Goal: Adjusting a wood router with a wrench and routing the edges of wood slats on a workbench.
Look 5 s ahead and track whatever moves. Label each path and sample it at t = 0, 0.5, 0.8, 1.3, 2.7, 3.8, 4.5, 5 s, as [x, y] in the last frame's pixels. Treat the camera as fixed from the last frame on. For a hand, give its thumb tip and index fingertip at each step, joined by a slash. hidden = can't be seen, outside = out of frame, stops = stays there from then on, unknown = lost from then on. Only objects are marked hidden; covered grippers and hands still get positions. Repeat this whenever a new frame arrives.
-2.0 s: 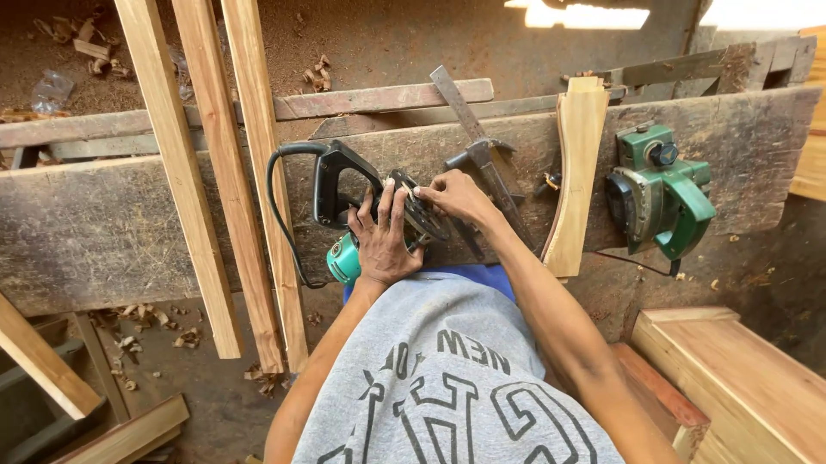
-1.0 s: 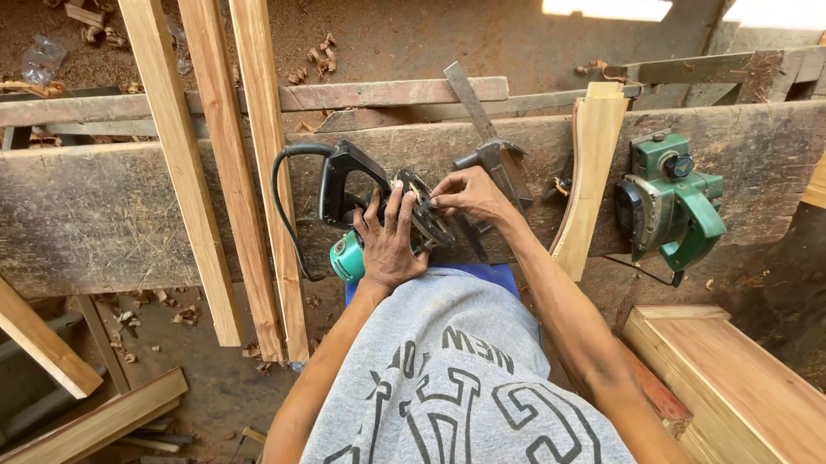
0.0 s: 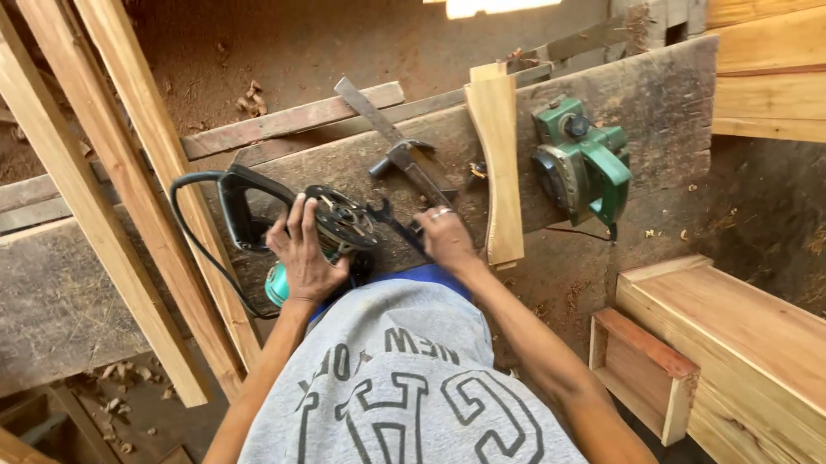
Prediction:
teal and black wood router: [307, 235] [309, 245] [307, 247] [306, 243] [299, 240] [308, 248] [286, 259] [280, 262]
router bit with black bearing tip: [476, 170] [468, 172] [463, 173] [360, 189] [349, 206] [345, 207] [295, 219] [285, 223]
left hand: [353, 251]/[313, 200] [348, 255]/[328, 210] [348, 256]/[326, 211] [345, 256]/[331, 214] [345, 258]/[333, 215] [334, 249]/[320, 214] [297, 256]/[263, 231] [287, 258]/[254, 233]
right hand: [430, 226]/[418, 214] [490, 188]/[476, 168] [463, 180]/[461, 166] [361, 195]/[353, 184] [354, 214]/[348, 201] [365, 285]/[379, 240] [346, 263]/[343, 252] [324, 285]/[337, 237]

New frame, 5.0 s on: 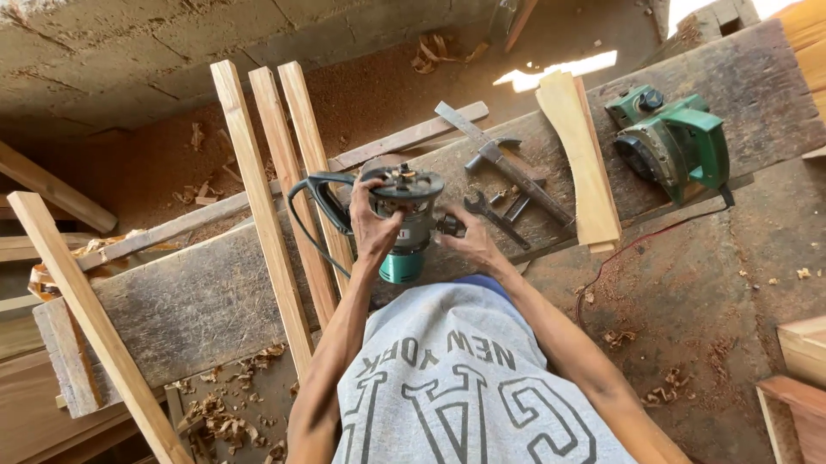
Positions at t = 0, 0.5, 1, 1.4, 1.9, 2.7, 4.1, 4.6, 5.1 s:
bunch of curved wood slats: [583, 161] [583, 161] [583, 161] [583, 161] [583, 161] [583, 161] [463, 177] stops
right hand: [433, 240]/[442, 205] [429, 224]/[436, 206] [491, 121]/[479, 119] [416, 112]/[417, 100] [405, 166]/[397, 146] [412, 157]/[407, 149] [466, 186]/[462, 162] stops

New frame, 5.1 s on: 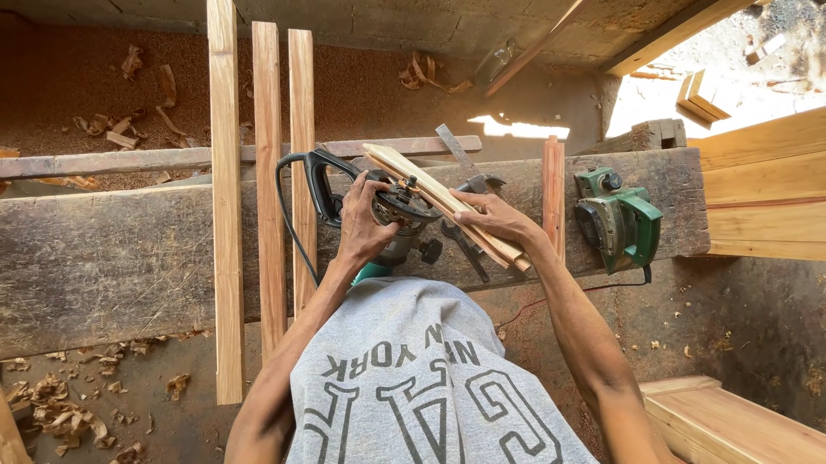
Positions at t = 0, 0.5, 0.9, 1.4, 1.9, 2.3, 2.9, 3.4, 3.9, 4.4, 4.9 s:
bunch of curved wood slats: [445, 205] [445, 206] [491, 151] [572, 112] [485, 209] [458, 212] stops
right hand: [457, 218]/[454, 192] [455, 217]/[453, 192] [498, 181]/[500, 176] [561, 143]/[543, 144] [486, 188]/[475, 173] [446, 189]/[439, 180] [444, 194]/[433, 179] stops

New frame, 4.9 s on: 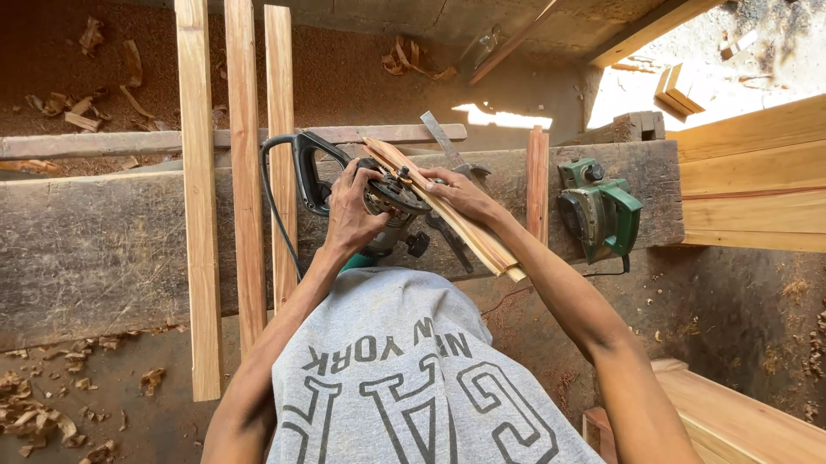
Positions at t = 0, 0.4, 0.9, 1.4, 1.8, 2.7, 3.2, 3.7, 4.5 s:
bunch of curved wood slats: [443, 208] [444, 208] [443, 207] [443, 208] [443, 207] [503, 195] [525, 224] stops
right hand: [427, 186]/[420, 172] [427, 188]/[420, 174] [426, 187]/[418, 174] [427, 188]/[420, 175] [427, 189]/[420, 176] [483, 184]/[501, 154] [515, 214]/[533, 191] [452, 199]/[451, 182] [418, 231]/[405, 229]

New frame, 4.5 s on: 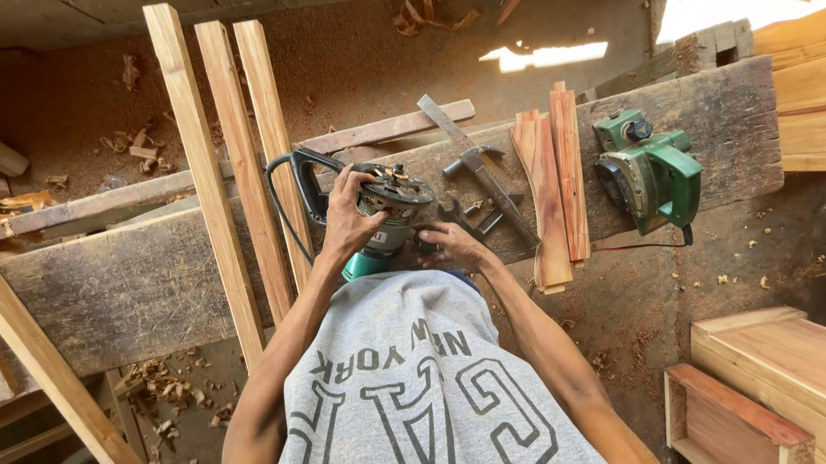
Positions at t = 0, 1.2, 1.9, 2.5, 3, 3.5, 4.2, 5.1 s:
left hand: [389, 210]/[370, 180] [381, 209]/[358, 183] [382, 209]/[360, 184] [387, 209]/[367, 180] [392, 212]/[378, 182] [396, 216]/[387, 183] [392, 217]/[382, 180] [393, 215]/[379, 177]
right hand: [420, 236]/[412, 230] [396, 273]/[399, 243] [423, 225]/[435, 196] [427, 196]/[416, 198] [432, 198]/[417, 204] [436, 208]/[416, 213] [416, 186]/[385, 170] [415, 184]/[396, 178]

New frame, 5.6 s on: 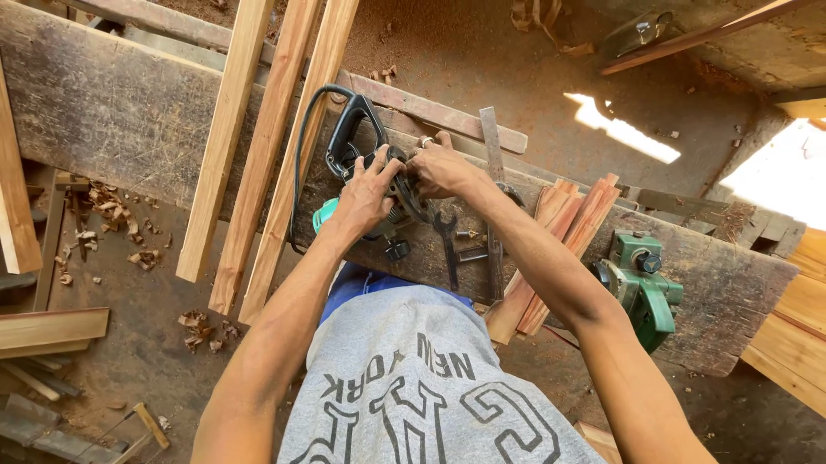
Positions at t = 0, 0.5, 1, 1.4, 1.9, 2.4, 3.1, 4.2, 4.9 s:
dark open-end wrench: [449, 247] [449, 247] [447, 240] [460, 244] [448, 186] [456, 206] [406, 199] [425, 174] [425, 205]
right hand: [423, 185]/[420, 172] [459, 175]/[458, 169] [445, 248]/[458, 246] [459, 245]/[458, 241] [462, 198]/[456, 194] [468, 231]/[466, 217] [423, 239]/[421, 206] [448, 207]/[441, 194] [443, 243]/[439, 225]

